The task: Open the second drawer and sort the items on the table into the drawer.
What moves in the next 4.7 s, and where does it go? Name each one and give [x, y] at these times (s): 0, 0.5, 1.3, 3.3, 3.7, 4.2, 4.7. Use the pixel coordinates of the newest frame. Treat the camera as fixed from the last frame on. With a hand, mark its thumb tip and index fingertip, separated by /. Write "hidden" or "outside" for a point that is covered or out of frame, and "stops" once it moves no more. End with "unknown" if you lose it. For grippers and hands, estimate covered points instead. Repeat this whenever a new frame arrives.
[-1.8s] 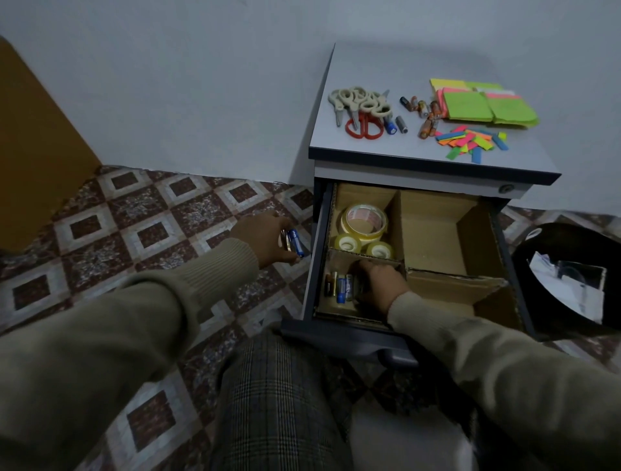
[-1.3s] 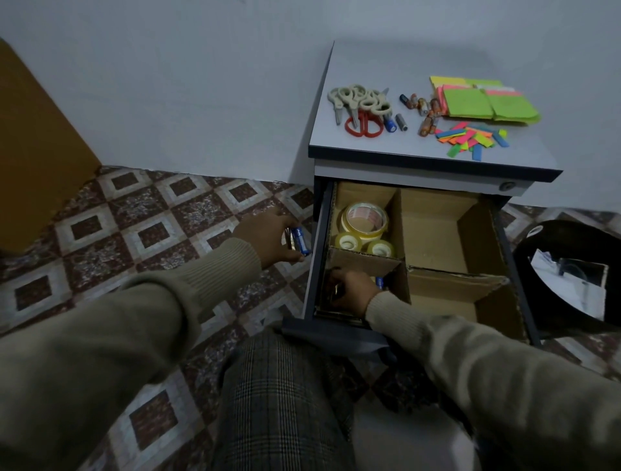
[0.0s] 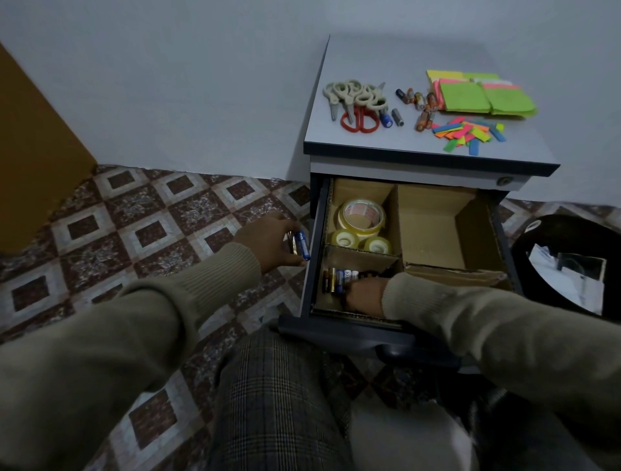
bunch of blue and gold batteries: [298, 244] [322, 253] [373, 305] [372, 307] [377, 311] stops
left hand: [304, 258]/[301, 223] [325, 268]/[328, 230] [361, 298]/[359, 289] [367, 307]/[352, 283] [366, 306]/[353, 279] [379, 241]/[367, 238] [410, 119]/[392, 115]

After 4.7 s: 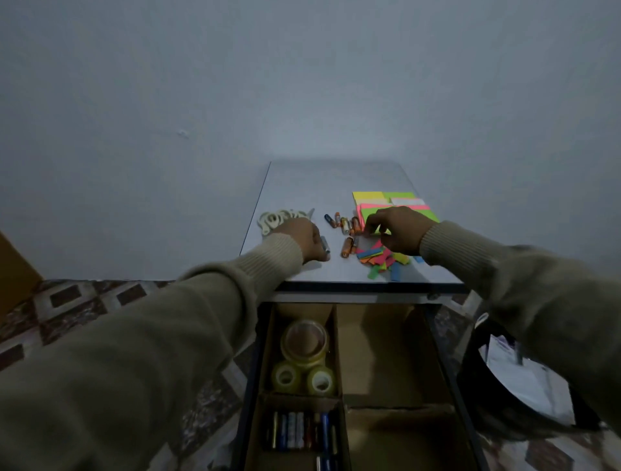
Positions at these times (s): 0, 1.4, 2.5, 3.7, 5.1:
pair of orange and blue batteries: [346, 248] [346, 248] [346, 239] [328, 243] [334, 249]
pair of black and orange batteries: [356, 225] [351, 216] [367, 224] [372, 234] [365, 242]
left hand: [329, 254]/[315, 248] [332, 251]/[326, 229] [353, 251]/[344, 227] [325, 257]/[328, 227] [333, 263]/[334, 233]
right hand: [383, 232]/[365, 230] [348, 222]/[344, 206] [364, 231]/[357, 211] [369, 242]/[362, 220] [363, 251]/[356, 227]

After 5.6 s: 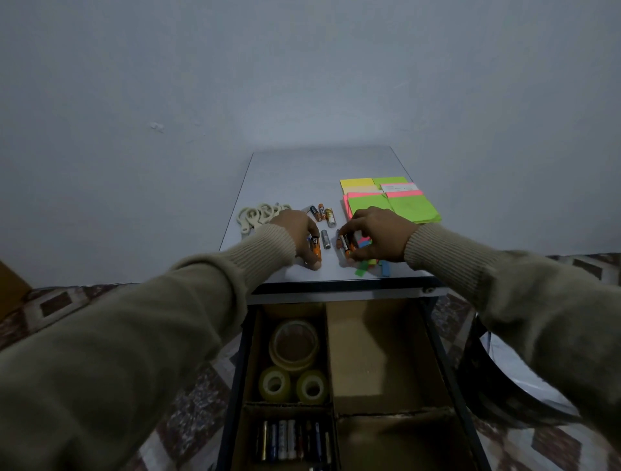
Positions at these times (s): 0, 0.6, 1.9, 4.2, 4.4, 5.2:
pair of orange and blue batteries: [314, 247] [258, 375] [218, 432] hidden outside hidden
pair of black and orange batteries: [345, 244] [295, 381] hidden hidden hidden hidden
left hand: [318, 265]/[316, 231] [265, 402]/[265, 345] [225, 462]/[229, 395] unknown
right hand: [344, 252]/[334, 227] [290, 406]/[284, 364] [300, 469]/[282, 440] [352, 437]/[327, 405] [350, 408]/[332, 382] [343, 228]/[332, 216]

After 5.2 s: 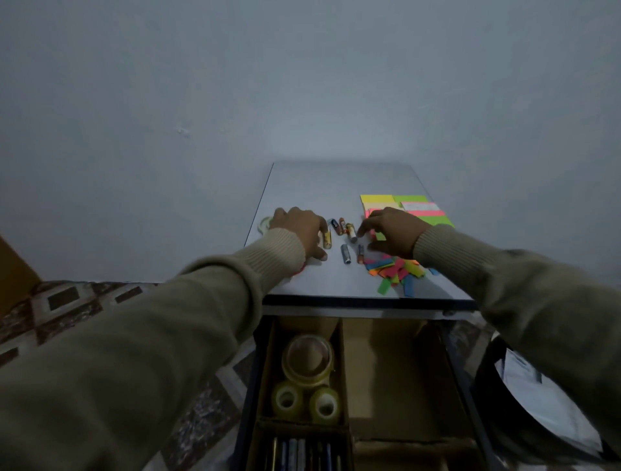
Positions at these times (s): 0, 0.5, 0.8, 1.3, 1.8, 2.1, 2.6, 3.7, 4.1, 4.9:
pair of gold and black batteries: [327, 238] [332, 237] [335, 236] [335, 226] [337, 228] [337, 226] [333, 231] [206, 441] [204, 447] [208, 447]
bunch of gold, orange and black batteries: [348, 230] [349, 229] [348, 227] [346, 227] [347, 227] [348, 227] [353, 228] outside hidden hidden
left hand: [329, 252]/[325, 226] [337, 246]/[333, 214] [341, 247]/[331, 213] [344, 241]/[329, 214] [344, 238]/[336, 212] [346, 238]/[336, 219] [342, 247]/[335, 220] [218, 465]/[225, 410] [217, 465]/[224, 407] [221, 464]/[229, 406]
right hand: [367, 243]/[356, 230] [349, 243]/[343, 207] [345, 239]/[340, 212] [342, 233]/[339, 215] [341, 232]/[340, 216] [342, 231]/[340, 217] [345, 237]/[345, 216] outside/[265, 460] outside/[263, 455] outside

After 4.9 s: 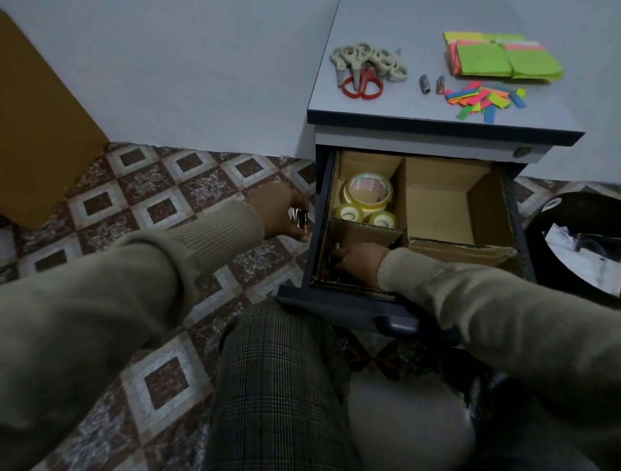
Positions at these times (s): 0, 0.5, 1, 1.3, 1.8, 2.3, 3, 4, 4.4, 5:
pair of gold and black batteries: [299, 217] [324, 228] [339, 275] [341, 276] [332, 275] stops
grey battery: [425, 84] [425, 84] [425, 84] [425, 84] [425, 84] [425, 84] [425, 84] [425, 84] [423, 89] [405, 99]
left hand: [306, 234]/[308, 202] [334, 241]/[338, 208] [332, 259]/[333, 253] [329, 256]/[333, 247] [333, 228]/[336, 217] [333, 227]/[336, 217] [337, 226]/[341, 216] [429, 101]/[425, 66] [434, 92]/[427, 77] [413, 105]/[411, 80]
right hand: [343, 268]/[321, 263] [357, 262]/[336, 252] [415, 254]/[400, 241] [411, 256]/[394, 243] [366, 274]/[334, 265] [355, 273]/[335, 267] [368, 261]/[342, 253] [442, 87]/[445, 60] [432, 89]/[432, 71] [430, 96]/[427, 71]

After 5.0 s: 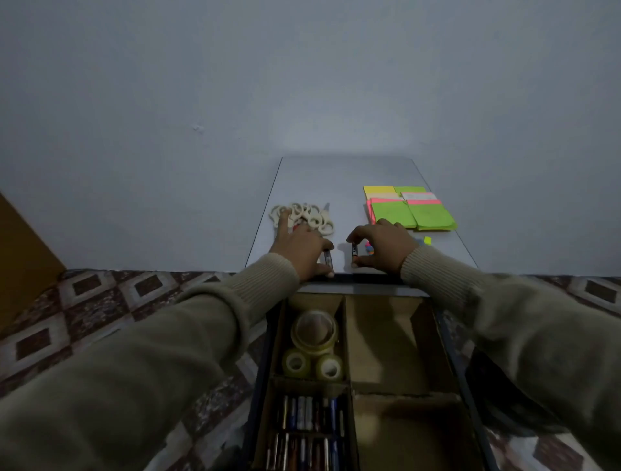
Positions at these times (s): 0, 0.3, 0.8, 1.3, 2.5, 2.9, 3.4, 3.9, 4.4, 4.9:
grey battery: [329, 261] [303, 326] [278, 416] [262, 435] hidden hidden hidden hidden hidden hidden
black and orange battery: [354, 254] [340, 322] [321, 427] hidden hidden hidden hidden hidden hidden hidden
left hand: [335, 269]/[332, 244] [313, 330]/[311, 297] [284, 427]/[289, 386] [269, 444]/[271, 397] [328, 450]/[330, 427] [325, 442]/[330, 440] [293, 356]/[306, 349] [276, 265]/[278, 261] [292, 225]/[278, 228] [303, 232]/[285, 226]
right hand: [349, 260]/[344, 238] [335, 330]/[335, 303] [332, 440]/[311, 418] [340, 453]/[330, 431] [402, 447]/[404, 441] [403, 446]/[388, 429] [359, 367]/[344, 349] [330, 269]/[324, 264] [315, 226]/[323, 221] [309, 232]/[328, 214]

